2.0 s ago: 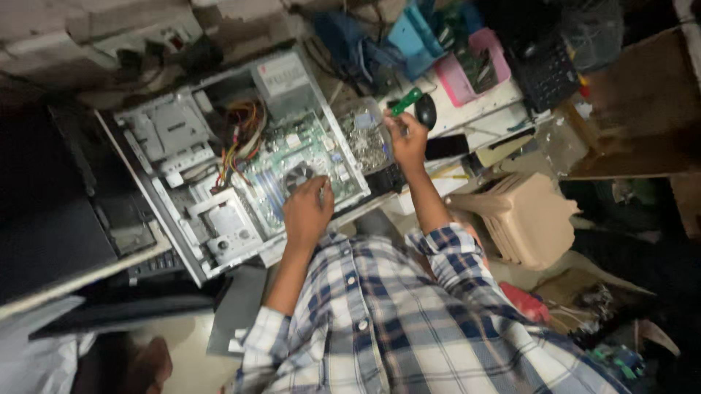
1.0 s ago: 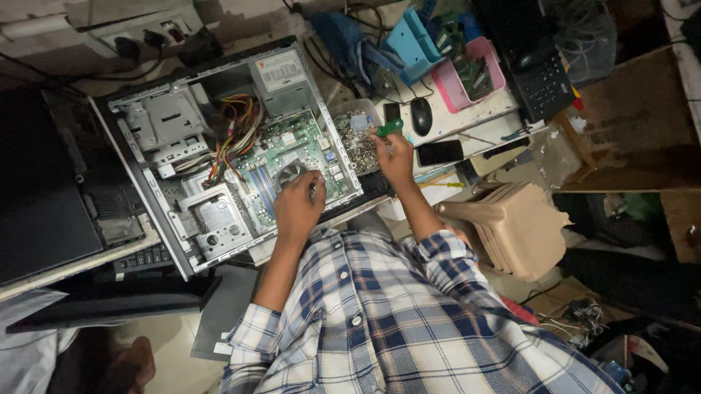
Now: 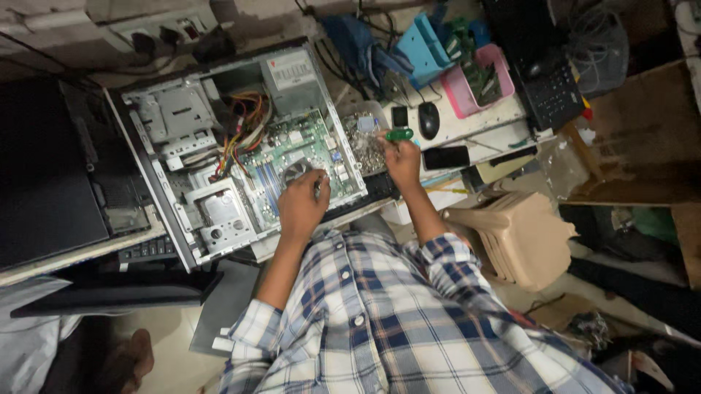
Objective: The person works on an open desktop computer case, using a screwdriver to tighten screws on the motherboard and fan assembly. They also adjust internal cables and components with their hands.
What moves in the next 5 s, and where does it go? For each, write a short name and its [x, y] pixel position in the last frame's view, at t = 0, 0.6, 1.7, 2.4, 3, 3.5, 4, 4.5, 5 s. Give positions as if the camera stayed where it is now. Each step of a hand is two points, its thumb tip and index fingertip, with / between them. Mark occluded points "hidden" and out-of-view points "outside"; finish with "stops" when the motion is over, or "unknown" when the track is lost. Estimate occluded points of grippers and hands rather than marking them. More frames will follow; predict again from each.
green-handled screwdriver: [391, 136] [410, 126] [433, 137] [438, 126] [398, 129] [472, 177] [525, 192] [535, 158] [536, 129]
clear plastic tub of screws: [365, 141] [365, 141] [365, 141] [365, 141] [364, 141] [425, 169] [498, 167] [505, 135] [503, 129]
left hand: [326, 180]/[323, 175] [326, 180]/[324, 174] [363, 150]/[363, 145] [334, 183]/[331, 176] [343, 182]/[341, 178] [342, 180]/[339, 175] [342, 168]/[338, 163] [337, 164]/[331, 159] [342, 162]/[339, 159]
right hand: [384, 138]/[383, 134] [393, 130]/[397, 129] [414, 136]/[417, 134] [422, 132]/[422, 131] [387, 148]/[399, 145] [444, 184]/[452, 181] [504, 186]/[510, 188] [516, 149]/[517, 150] [517, 130]/[514, 121]

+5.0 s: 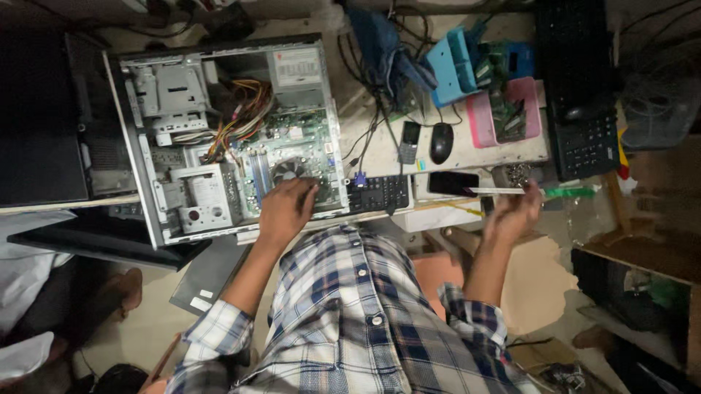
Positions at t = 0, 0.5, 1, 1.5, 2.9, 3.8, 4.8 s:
green-handled screwdriver: [548, 193] [356, 171] [348, 168] [347, 168] [331, 166] [314, 139] [314, 136]
left hand: [314, 189]/[314, 184] [291, 193]/[293, 186] [289, 192]/[291, 185] [289, 192]/[291, 185] [280, 187]/[269, 163] [273, 184]/[266, 164] [290, 199]/[279, 159]
right hand: [526, 188]/[527, 177] [335, 176]/[333, 173] [326, 173]/[324, 169] [324, 175]/[325, 168] [344, 169]/[368, 152] [321, 139]/[319, 127] [319, 139]/[317, 126]

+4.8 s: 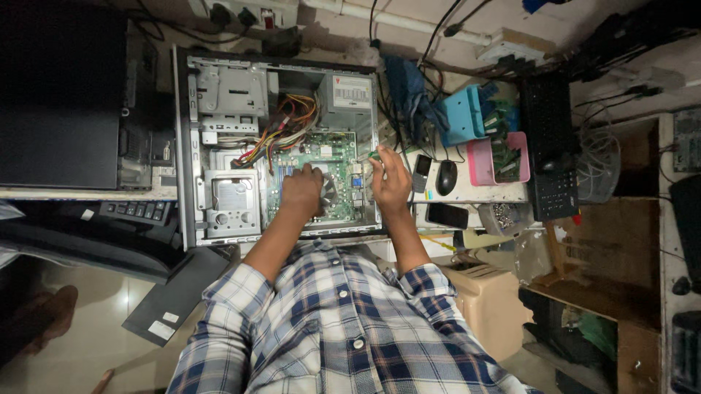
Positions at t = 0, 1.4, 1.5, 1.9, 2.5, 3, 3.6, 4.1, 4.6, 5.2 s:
green-handled screwdriver: [372, 156] [373, 157] [374, 157] [377, 156] [372, 154] [375, 156] [380, 152] stops

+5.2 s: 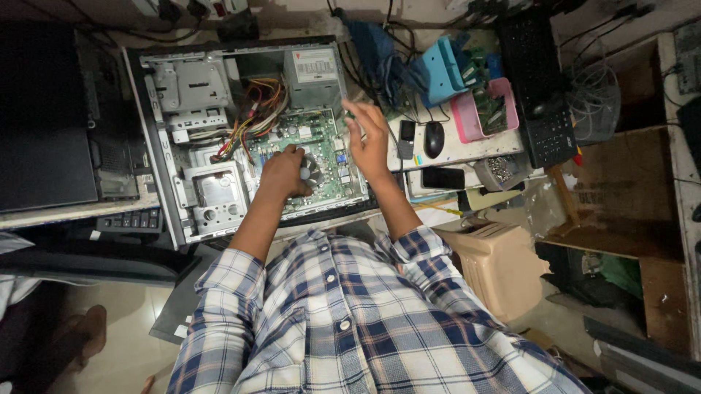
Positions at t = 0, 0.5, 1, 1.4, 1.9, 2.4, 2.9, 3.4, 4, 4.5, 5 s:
green-handled screwdriver: [347, 114] [341, 117] [352, 120] [456, 124] [458, 133] [445, 132] [387, 143] [389, 143] [379, 148] [387, 152] [362, 189]
left hand: [307, 196]/[302, 160] [307, 196]/[301, 158] [307, 195]/[299, 158] [318, 188]/[295, 155] [316, 165]/[295, 157] [318, 157]/[312, 145] [319, 155]/[313, 147] [324, 159]/[313, 155] [324, 162]/[315, 159] [327, 171]/[317, 155] [310, 191]/[305, 155]
right hand: [345, 119]/[343, 102] [347, 126]/[336, 108] [365, 120]/[359, 105] [468, 126]/[478, 116] [468, 134]/[476, 124] [472, 136]/[491, 124] [413, 142]/[426, 126] [414, 144]/[424, 128] [404, 148]/[412, 134] [398, 154]/[425, 135] [367, 194]/[374, 187]

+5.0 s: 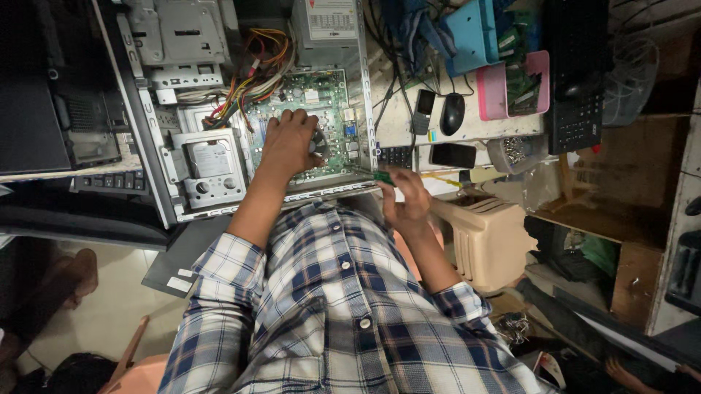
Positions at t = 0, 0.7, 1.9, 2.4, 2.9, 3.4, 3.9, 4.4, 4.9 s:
green-handled screwdriver: [379, 175] [369, 176] [370, 177] [364, 175] [370, 175] [374, 174] [363, 172] [371, 166] [359, 167]
right hand: [383, 179]/[394, 175] [371, 179]/[379, 173] [367, 179]/[366, 163] [357, 180]/[358, 166] [371, 182]/[366, 166] [373, 177]/[374, 160] [357, 172]/[354, 159] [377, 170]/[374, 156] [360, 188]/[347, 173]

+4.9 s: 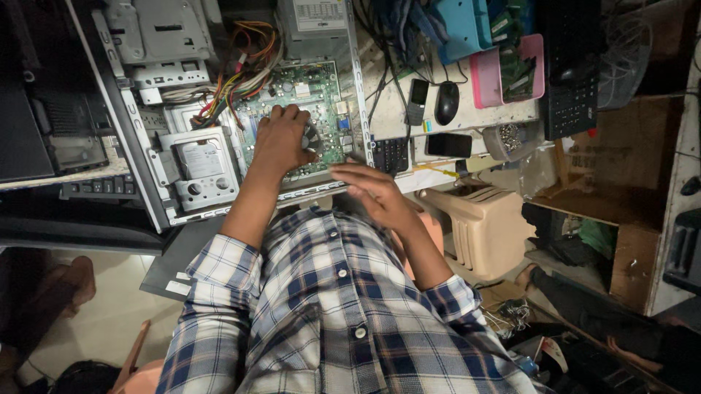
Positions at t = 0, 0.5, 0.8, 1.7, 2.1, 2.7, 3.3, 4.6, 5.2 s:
green-handled screwdriver: [349, 167] [368, 170] [363, 171] [369, 166] [365, 165] [363, 166] [366, 169] [435, 128] [457, 91]
right hand: [351, 190]/[338, 175] [381, 179]/[374, 165] [362, 178]/[359, 161] [361, 164]/[363, 149] [362, 166]/[364, 151] [364, 170]/[361, 154] [364, 173]/[363, 159] [458, 134]/[471, 126] [466, 100]/[474, 93]

